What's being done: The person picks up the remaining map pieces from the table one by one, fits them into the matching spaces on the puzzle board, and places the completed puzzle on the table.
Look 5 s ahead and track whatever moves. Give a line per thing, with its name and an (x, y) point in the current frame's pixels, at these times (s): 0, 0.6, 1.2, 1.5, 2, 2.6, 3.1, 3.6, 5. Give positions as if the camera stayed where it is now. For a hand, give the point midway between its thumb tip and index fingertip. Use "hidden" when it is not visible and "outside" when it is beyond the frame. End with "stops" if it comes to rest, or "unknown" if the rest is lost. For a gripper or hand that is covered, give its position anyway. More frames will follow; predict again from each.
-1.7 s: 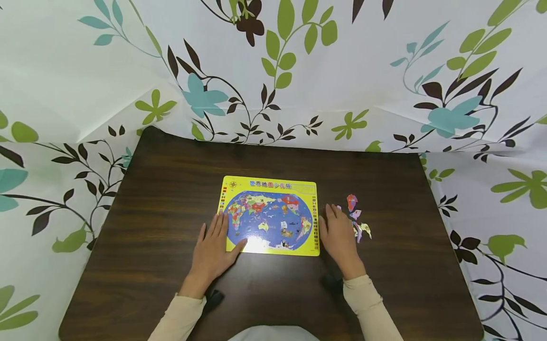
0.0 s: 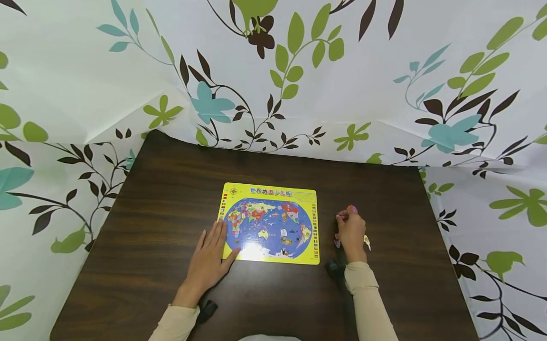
small lavender map piece: (341, 217) (310, 203) (285, 204) stops
large red map piece: (352, 209) (352, 209) (352, 209) (352, 209) (352, 209) (352, 209) (352, 209) (352, 208) (333, 199)
right hand: (338, 217) (306, 204) (282, 207) (282, 208) (280, 207) (278, 208) (286, 206) (349, 207) (334, 204)

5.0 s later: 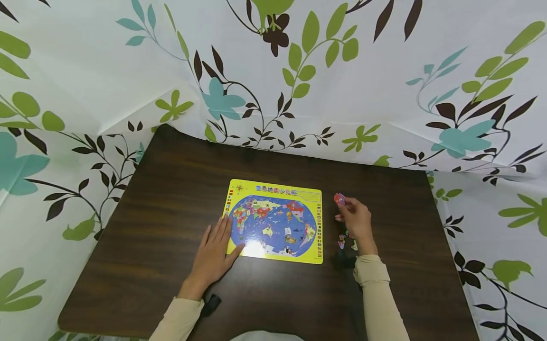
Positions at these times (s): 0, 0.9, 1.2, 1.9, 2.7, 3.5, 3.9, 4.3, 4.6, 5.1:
large red map piece: (339, 200) (297, 207) stops
right hand: (340, 205) (305, 206) (303, 205) (300, 206) (296, 209) (330, 210) (364, 227) stops

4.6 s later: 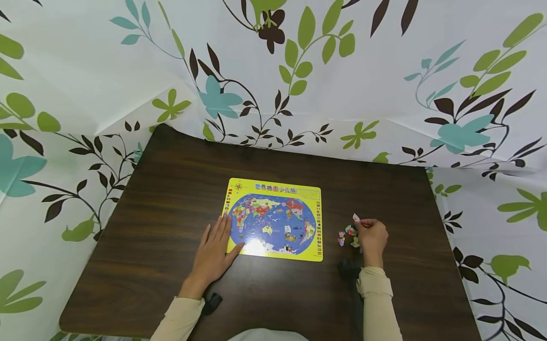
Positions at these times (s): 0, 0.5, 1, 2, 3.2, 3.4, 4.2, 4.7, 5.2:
pale pink map piece: (356, 218) (357, 217) (354, 208) (310, 209) (300, 210) stops
right hand: (361, 226) (361, 224) (356, 213) (315, 209) (301, 210) (300, 211) (297, 212) (294, 213) (326, 214)

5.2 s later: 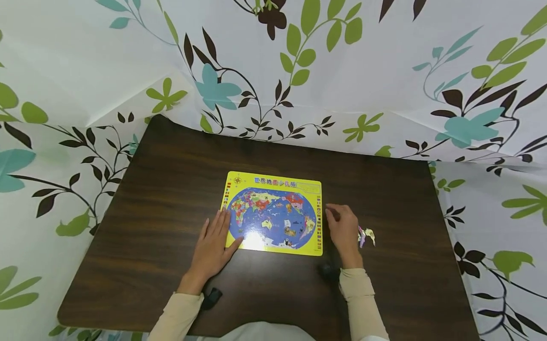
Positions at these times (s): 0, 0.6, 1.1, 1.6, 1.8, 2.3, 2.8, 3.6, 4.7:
small orange-pink map piece: (343, 229) (343, 229) (343, 229) (344, 228) (344, 228) (344, 229) (344, 228) (338, 226) (310, 219)
right hand: (326, 210) (346, 231) (344, 230) (345, 229) (345, 230) (344, 231) (344, 230) (339, 225) (312, 218)

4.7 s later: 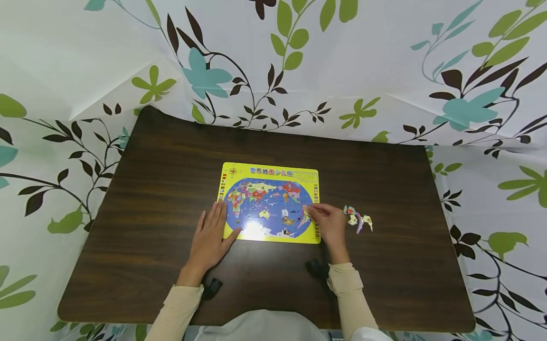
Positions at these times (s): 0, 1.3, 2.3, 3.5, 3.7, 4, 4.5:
right hand: (309, 208) (306, 207) (304, 209) (350, 208) (348, 212) stops

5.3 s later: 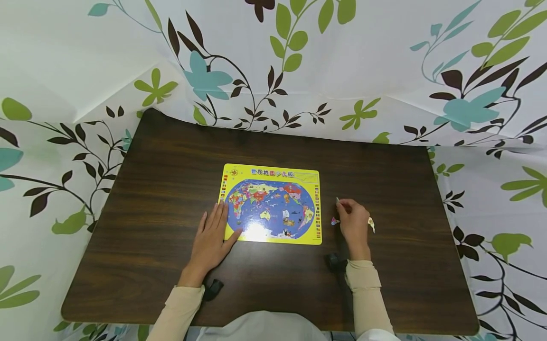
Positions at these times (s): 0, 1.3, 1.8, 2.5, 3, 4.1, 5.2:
small teal map piece: (338, 200) (303, 203) (298, 200) stops
triangular pink-purple map piece: (334, 222) (334, 222) (334, 222) (334, 222) hidden (336, 221) (238, 207)
right hand: (338, 204) (302, 203) (297, 201) (296, 203) (313, 201) (335, 223) (234, 210)

